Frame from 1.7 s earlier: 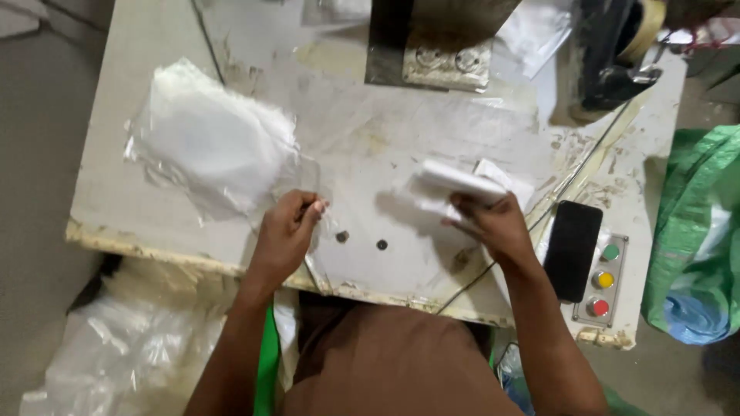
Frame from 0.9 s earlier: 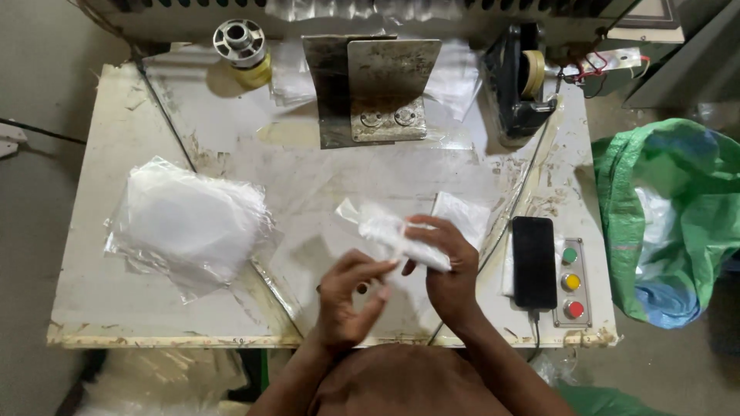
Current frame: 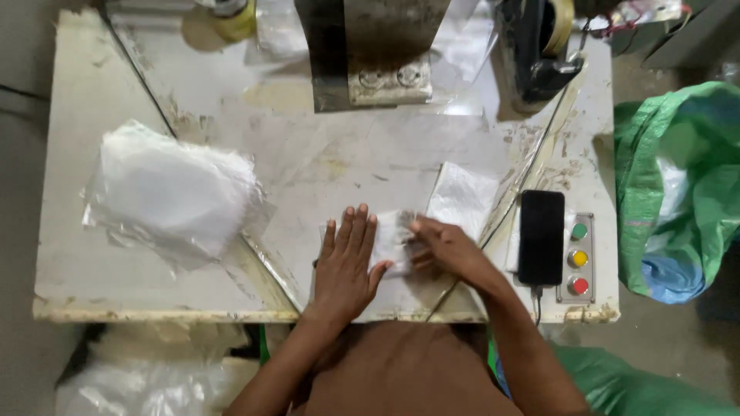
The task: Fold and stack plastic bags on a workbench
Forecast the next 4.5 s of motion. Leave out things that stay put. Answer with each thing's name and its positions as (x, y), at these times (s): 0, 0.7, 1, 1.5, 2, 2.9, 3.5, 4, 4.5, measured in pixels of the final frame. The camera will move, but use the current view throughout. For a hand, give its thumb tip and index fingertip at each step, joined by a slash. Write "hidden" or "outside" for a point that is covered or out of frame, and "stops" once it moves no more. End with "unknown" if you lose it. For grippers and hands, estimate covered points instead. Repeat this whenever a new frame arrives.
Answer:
folded white plastic bag bundle: (379, 243) (377, 234) (387, 263) (399, 296) (401, 279) (403, 234) (455, 253) (502, 295) (502, 209)
clear plastic sleeve: (382, 243) (380, 232) (384, 253) (399, 296) (401, 279) (403, 234) (455, 253) (502, 295) (502, 209)
left hand: (391, 261)/(374, 218) (358, 250)/(352, 217) (379, 254)/(372, 223) (390, 282)/(381, 281) (387, 254)/(395, 228) (390, 250)/(404, 239) (446, 267)/(458, 260) (481, 274)/(488, 277) (500, 207)/(490, 174)
right hand: (403, 229)/(398, 229) (394, 246)/(396, 208) (400, 248)/(395, 224) (410, 274)/(404, 269) (396, 247)/(401, 248) (562, 87)/(554, 100) (459, 277)/(464, 272) (517, 276)/(550, 253) (568, 304)/(589, 289)

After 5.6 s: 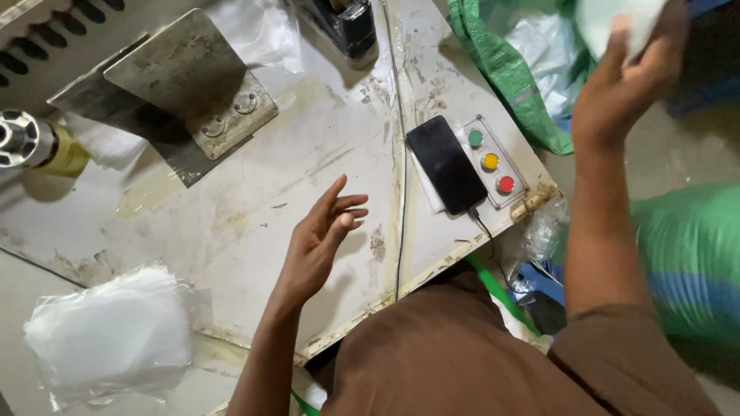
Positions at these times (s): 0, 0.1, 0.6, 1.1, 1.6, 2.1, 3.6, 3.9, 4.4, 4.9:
folded white plastic bag bundle: (616, 23) outside hidden hidden hidden hidden hidden hidden hidden hidden
clear plastic sleeve: (616, 23) outside hidden hidden hidden hidden hidden hidden hidden hidden
white packet of folded bags: (619, 29) (600, 4) hidden hidden hidden hidden hidden hidden hidden hidden
single clear plastic bag: hidden hidden hidden (44, 101) (240, 180) (302, 225) (305, 226) (298, 228) (296, 230) (301, 227)
single clear plastic bag: hidden hidden hidden outside (331, 30) (341, 134) hidden hidden hidden hidden
left hand: (348, 217)/(343, 178) (331, 227)/(337, 200) (104, 193)/(88, 177) (42, 110)/(46, 107) (237, 181)/(240, 178) (283, 257)/(284, 249) (293, 264)/(289, 251) (288, 263)/(285, 252) stops
right hand: (627, 23)/(656, 0) (588, 16)/outside (289, 65)/(278, 34) outside (360, 54)/(355, 25) (361, 178)/(344, 151) (372, 183)/(356, 164) (361, 238)/(338, 235) (357, 238)/(337, 235) (372, 183)/(359, 172)

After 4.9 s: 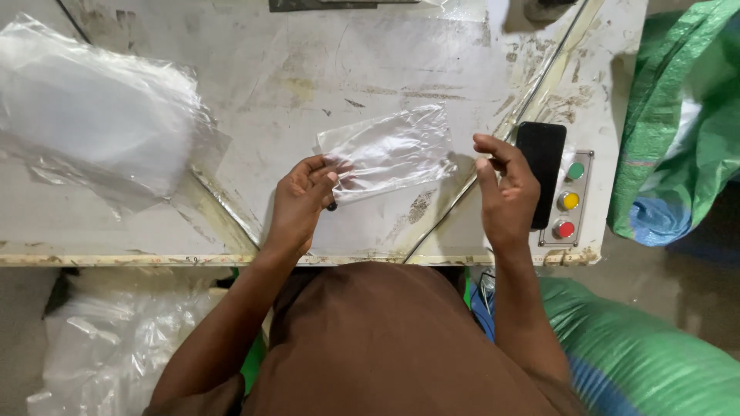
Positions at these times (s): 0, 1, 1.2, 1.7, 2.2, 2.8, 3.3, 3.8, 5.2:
single clear plastic bag: (385, 154) (365, 151) (342, 142) (323, 145) (323, 145) (323, 145) (323, 145) (323, 145) hidden
bundle of white plastic bags: hidden outside outside outside (470, 41) (328, 231) (289, 218) (287, 166) (382, 186)
bundle of white plastic bags: hidden hidden outside outside (531, 169) (430, 158) (446, 216) (446, 185) (452, 110)
left hand: (332, 176)/(331, 157) (323, 178)/(325, 164) (304, 176)/(302, 157) (276, 171)/(295, 142) (523, 140)/(509, 158) (331, 236)/(310, 235) (299, 209)/(294, 217) (258, 171)/(252, 174) (342, 230)/(322, 216)
right hand: (480, 157)/(478, 138) outside outside outside/(596, 6) (509, 201)/(517, 177) (398, 205)/(370, 145) (419, 183)/(424, 185) (446, 164)/(461, 164) (379, 237)/(383, 206)

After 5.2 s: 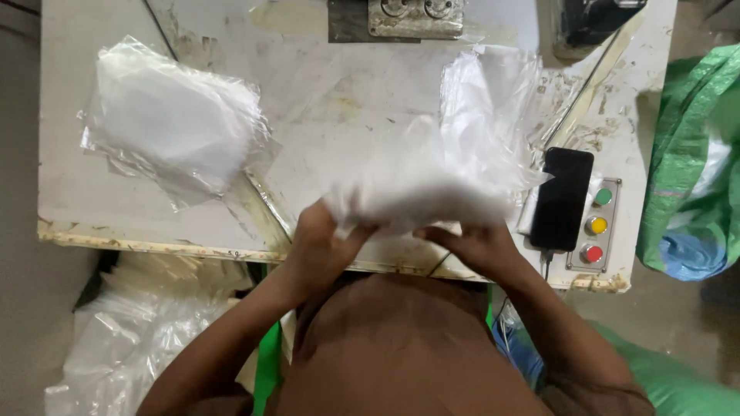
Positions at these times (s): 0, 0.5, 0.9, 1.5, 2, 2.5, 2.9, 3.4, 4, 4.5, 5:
bundle of white plastic bags: (416, 191) (391, 271) (389, 284) (397, 183) (426, 158) (429, 155) (394, 150) (396, 180) (375, 208) (382, 193) (387, 249)
clear plastic sleeve: hidden hidden hidden hidden (209, 154) (372, 173) (366, 129) (396, 180) (375, 208) (385, 190) (387, 249)
left hand: (380, 223)/(363, 209) (354, 277)/(367, 297) (378, 285)/(379, 263) (360, 179)/(349, 152) (234, 172)/(234, 173) (325, 197)/(341, 190) (405, 188)/(405, 159) (417, 226)/(422, 195) (383, 207)/(371, 164) (367, 208)/(354, 172) (387, 221)/(380, 205)
right hand: (414, 233)/(419, 204) (442, 251)/(439, 199) (402, 252)/(377, 262) (378, 215)/(395, 169) (404, 179)/(415, 163) (405, 181)/(412, 164) (410, 173)/(415, 145) (427, 190)/(421, 192) (383, 210)/(384, 168) (397, 200)/(402, 162) (395, 211)/(391, 197)

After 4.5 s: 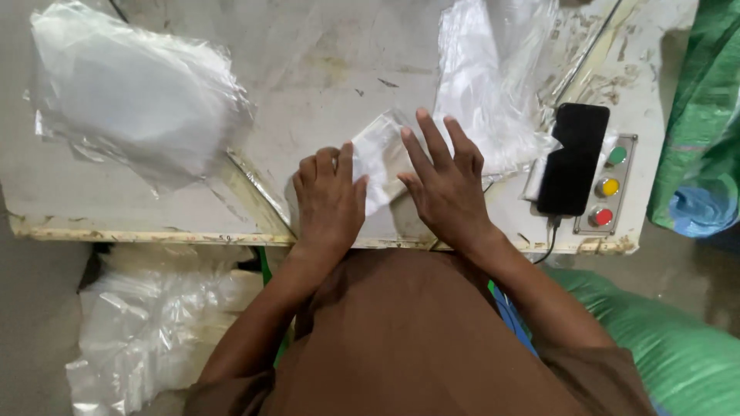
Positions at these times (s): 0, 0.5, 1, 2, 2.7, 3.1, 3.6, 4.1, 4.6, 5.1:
bundle of white plastic bags: (379, 162) (389, 223) (396, 228) (382, 153) (435, 205) (425, 184) stops
bundle of white plastic bags: (495, 87) (495, 87) (495, 87) (495, 87) (495, 87) (491, 92) (506, 33) (413, 275) (388, 276) (402, 178)
clear plastic sleeve: (382, 158) (389, 223) (396, 228) (382, 153) (435, 205) (425, 184) stops
left hand: (364, 185)/(346, 146) (386, 196)/(378, 180) (393, 204)/(391, 185) (388, 196)/(402, 176) (434, 201)/(444, 180) (431, 92)/(434, 87) (506, 129)/(489, 70) (368, 287)/(391, 279) (363, 301)/(360, 252) (365, 202)/(327, 153)
right hand: (396, 175)/(400, 133) (395, 186)/(389, 171) (404, 198)/(404, 193) outside (459, 183)/(502, 159) (483, 98)/(508, 80) (511, 96)/(527, 77) (436, 278)/(409, 263) (423, 263)/(384, 256) (413, 198)/(421, 177)

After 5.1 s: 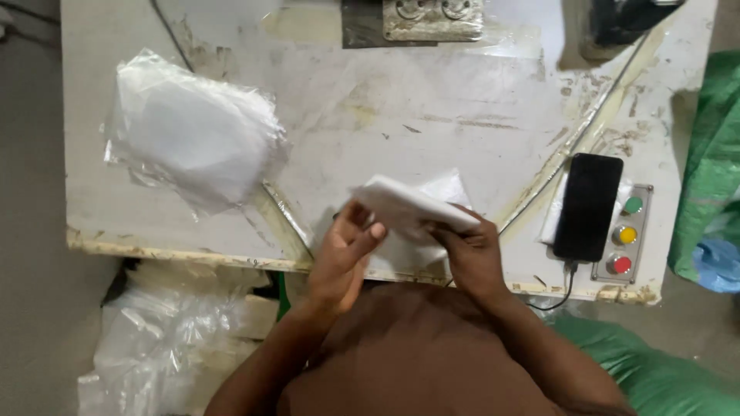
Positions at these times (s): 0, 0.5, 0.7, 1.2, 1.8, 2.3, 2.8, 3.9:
bundle of white plastic bags: (419, 208) (394, 235) (457, 158) (384, 203) (398, 223) (409, 144) (394, 206) (405, 218)
clear plastic sleeve: hidden hidden (221, 163) (258, 175) (373, 148) (402, 126) (393, 205) (405, 209)
left hand: (384, 227)/(352, 181) (274, 170)/(256, 158) (250, 176)/(246, 167) (298, 186)/(301, 178) (379, 215)/(371, 159) (424, 224)/(435, 209) (412, 216)/(396, 170) (405, 213)/(391, 178)
right hand: (428, 227)/(436, 208) (402, 241)/(394, 224) (441, 179)/(450, 150) (386, 212)/(380, 185) (417, 224)/(415, 210) (427, 196)/(422, 190) (411, 209)/(413, 218) (422, 207)/(417, 178)

